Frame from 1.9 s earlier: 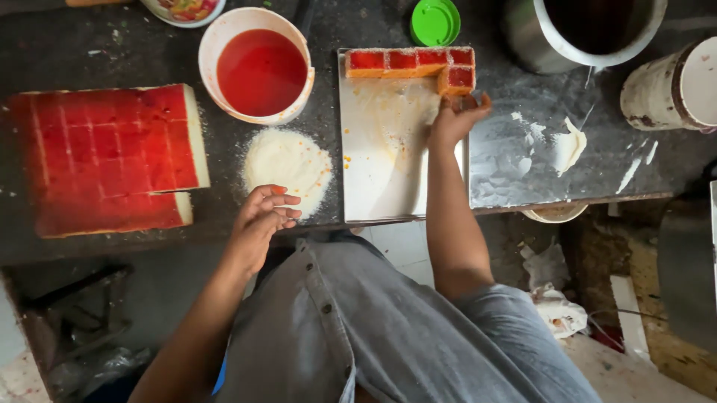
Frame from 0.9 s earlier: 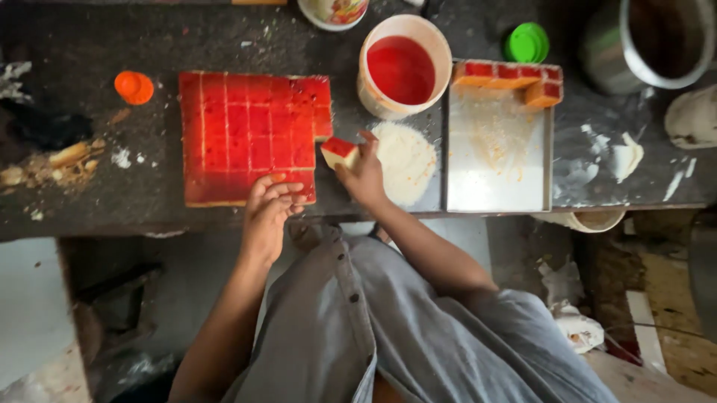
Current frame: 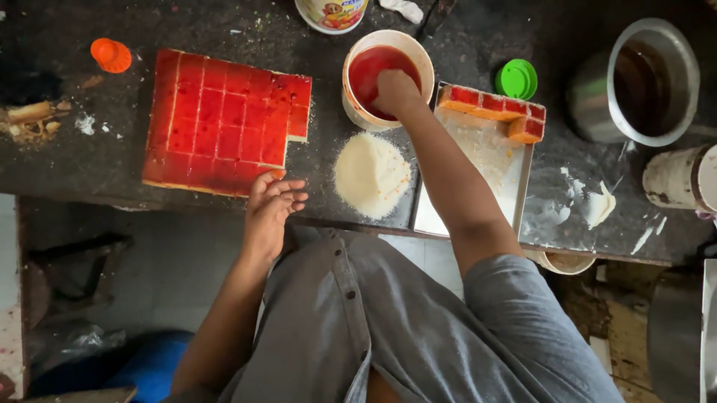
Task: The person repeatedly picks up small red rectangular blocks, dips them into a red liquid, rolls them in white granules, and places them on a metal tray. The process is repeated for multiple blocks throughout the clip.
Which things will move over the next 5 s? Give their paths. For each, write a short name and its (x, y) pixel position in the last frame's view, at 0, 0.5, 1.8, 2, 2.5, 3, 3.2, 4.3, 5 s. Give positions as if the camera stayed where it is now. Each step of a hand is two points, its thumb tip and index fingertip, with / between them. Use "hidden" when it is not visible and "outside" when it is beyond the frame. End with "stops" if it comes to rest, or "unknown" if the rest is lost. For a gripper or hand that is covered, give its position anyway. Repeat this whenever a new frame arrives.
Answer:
red-topped cake block: (397, 85) (388, 74) (408, 54) (424, 42) (419, 132) (406, 173) (405, 168) (504, 120) (507, 116)
left hand: (285, 197)/(282, 171) (294, 190)/(293, 165) (287, 188)/(288, 165) (283, 189)/(284, 166) (293, 198)/(293, 174) (313, 193)/(316, 170) (317, 194)/(320, 171) (352, 195)/(353, 169) (324, 191)/(321, 166)
right hand: (380, 98)/(385, 94) (393, 75)/(406, 48) (420, 46)/(410, 46) (432, 37)/(433, 26) (410, 142)/(424, 122) (406, 178)/(424, 157) (397, 178)/(424, 148) (483, 122)/(525, 123) (424, 141)/(441, 134)

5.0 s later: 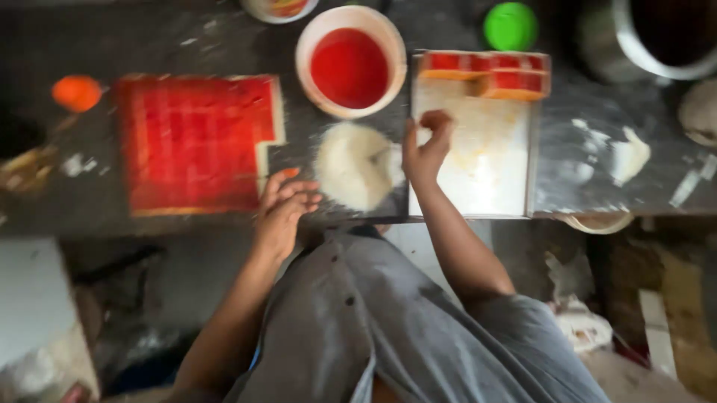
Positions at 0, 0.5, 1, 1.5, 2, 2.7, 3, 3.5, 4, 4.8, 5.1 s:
red-topped cake block: (267, 125) (273, 119) (313, 125) (343, 65) (342, 67) (375, 11) (367, 46) (372, 38) (361, 147) (405, 137) (472, 126)
left hand: (302, 199)/(296, 172) (234, 215)/(230, 187) (237, 205)/(235, 177) (258, 206)/(253, 178) (260, 208)/(255, 179) (279, 196)/(276, 167) (284, 197)/(284, 168) (281, 203)/(277, 173) (279, 202)/(276, 175) (289, 198)/(285, 168) (308, 193)/(305, 163)
right hand: (410, 125)/(427, 115) (282, 138)/(288, 94) (314, 135)/(335, 89) (350, 71)/(355, 46) (349, 71)/(354, 57) (390, 24)/(386, 2) (377, 38)/(373, 30) (379, 45)/(375, 33) (362, 157)/(372, 134) (416, 138)/(415, 121) (457, 134)/(502, 116)

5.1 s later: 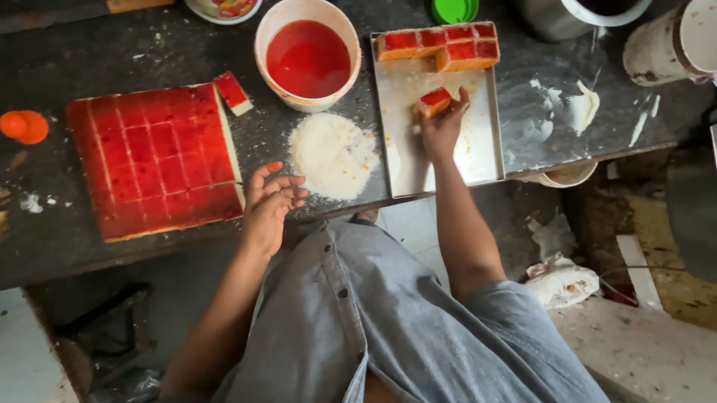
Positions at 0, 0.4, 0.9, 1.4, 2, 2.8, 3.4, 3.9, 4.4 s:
red-topped cake block: (435, 102) (433, 88) (431, 59) stops
red-topped cake block: (232, 93) (232, 93) (232, 93) (232, 93) (232, 93) (244, 132) (298, 54) (304, 36) (311, 14)
left hand: (286, 195)/(277, 165) (296, 192)/(288, 164) (282, 202)/(272, 173) (283, 195)/(275, 166) (273, 202)/(263, 176) (193, 246)/(183, 222) (232, 211)/(222, 185) (236, 219)/(224, 192) (241, 210)/(231, 184)
right hand: (422, 113)/(461, 87) (419, 103)/(461, 83) (419, 77)/(454, 62) (400, 77)/(434, 64) (393, 84)/(418, 66) (247, 124)/(259, 100) (306, 58)/(298, 31) (303, 69)/(300, 57) (320, 23)/outside

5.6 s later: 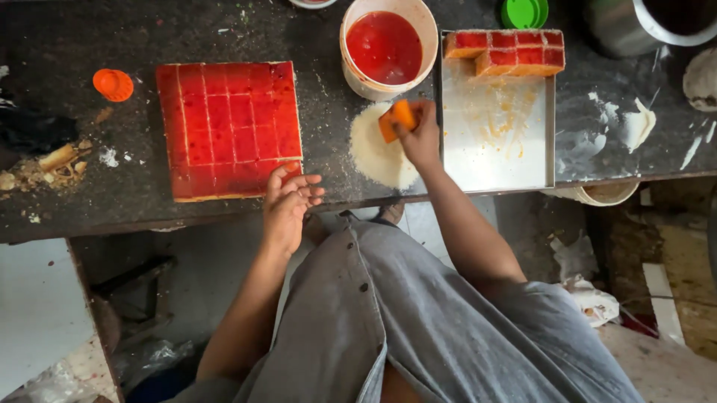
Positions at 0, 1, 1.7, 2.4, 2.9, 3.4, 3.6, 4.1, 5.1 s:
red-topped cake block: (398, 120) (504, 114) (485, 59) (461, 57) stops
red-topped cake block: (291, 171) (291, 171) (291, 171) (291, 171) (291, 173) (406, 40) (377, 36) (379, 20) outside
white plastic tub of red syrup: (389, 46) (389, 46) (389, 46) (389, 46) (389, 46) (389, 46) (389, 46) (378, 34) (360, 19)
left hand: (302, 193)/(295, 167) (359, 176)/(354, 150) (359, 172)/(352, 145) (259, 177)/(244, 151) (242, 202)/(230, 178) (275, 165)/(266, 141) (332, 83)/(326, 76) (353, 63)/(344, 55) (338, 52)/(330, 55)
right hand: (394, 128)/(412, 108) (473, 119)/(520, 104) (455, 84)/(496, 60) (353, 162)/(358, 129) (301, 195)/(305, 150) (408, 30)/outside (377, 33)/outside (384, 68)/(387, 64) outside

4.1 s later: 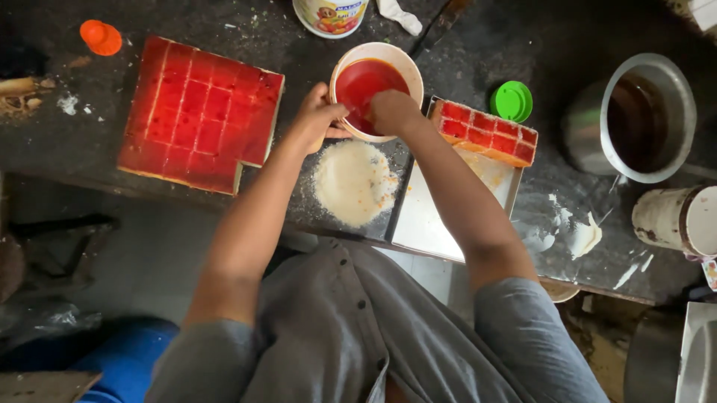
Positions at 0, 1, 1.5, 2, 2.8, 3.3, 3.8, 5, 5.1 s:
red-topped cake block: (380, 80) (393, 51) (401, 29) (397, 69) (392, 114) (342, 164) (345, 164) (492, 241) (496, 231)
white plastic tub of red syrup: (376, 92) (363, 74) (360, 82) stops
left hand: (348, 109)/(341, 99) (337, 95)/(329, 95) (259, 190)/(254, 177) (247, 217)/(242, 200) (231, 207)/(233, 189) (249, 205)/(251, 186) (255, 207)/(256, 188) (361, 232)/(366, 204) (367, 233)/(371, 204)
right hand: (376, 120)/(380, 117) (409, 50)/(402, 35) (413, 17)/outside unknown

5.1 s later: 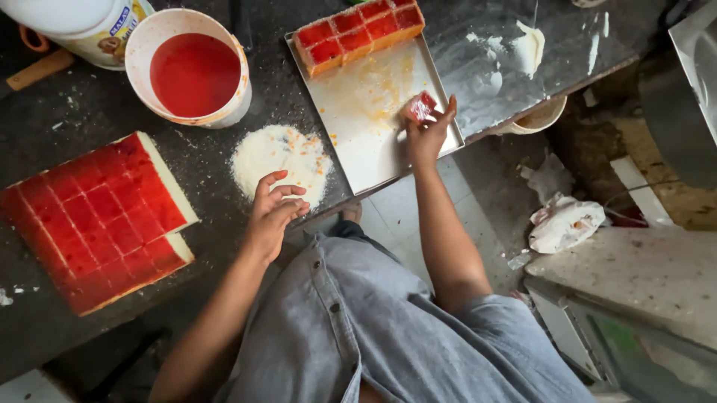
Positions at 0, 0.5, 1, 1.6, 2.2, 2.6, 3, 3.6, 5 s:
red-topped cake block: (419, 109) (409, 42) (377, 56) stops
red-topped cake block: (169, 215) (169, 215) (169, 215) (159, 207) (156, 62) (168, 63) (178, 65) (150, 3) (203, 54)
left hand: (296, 204)/(284, 174) (286, 207)/(270, 181) (240, 220)/(217, 201) (125, 289)/(114, 276) (152, 259)/(141, 243) (152, 266)/(141, 253) (155, 264)/(141, 251) (160, 253)/(146, 237) (162, 259)/(148, 244)
right hand: (413, 117)/(456, 95) (399, 58)/(441, 34) (263, 177)/(249, 140) (176, 224)/(149, 181) (178, 77)/(141, 30) (197, 63)/(189, 54) (193, 71)/(173, 49) outside (219, 76)/(210, 36)

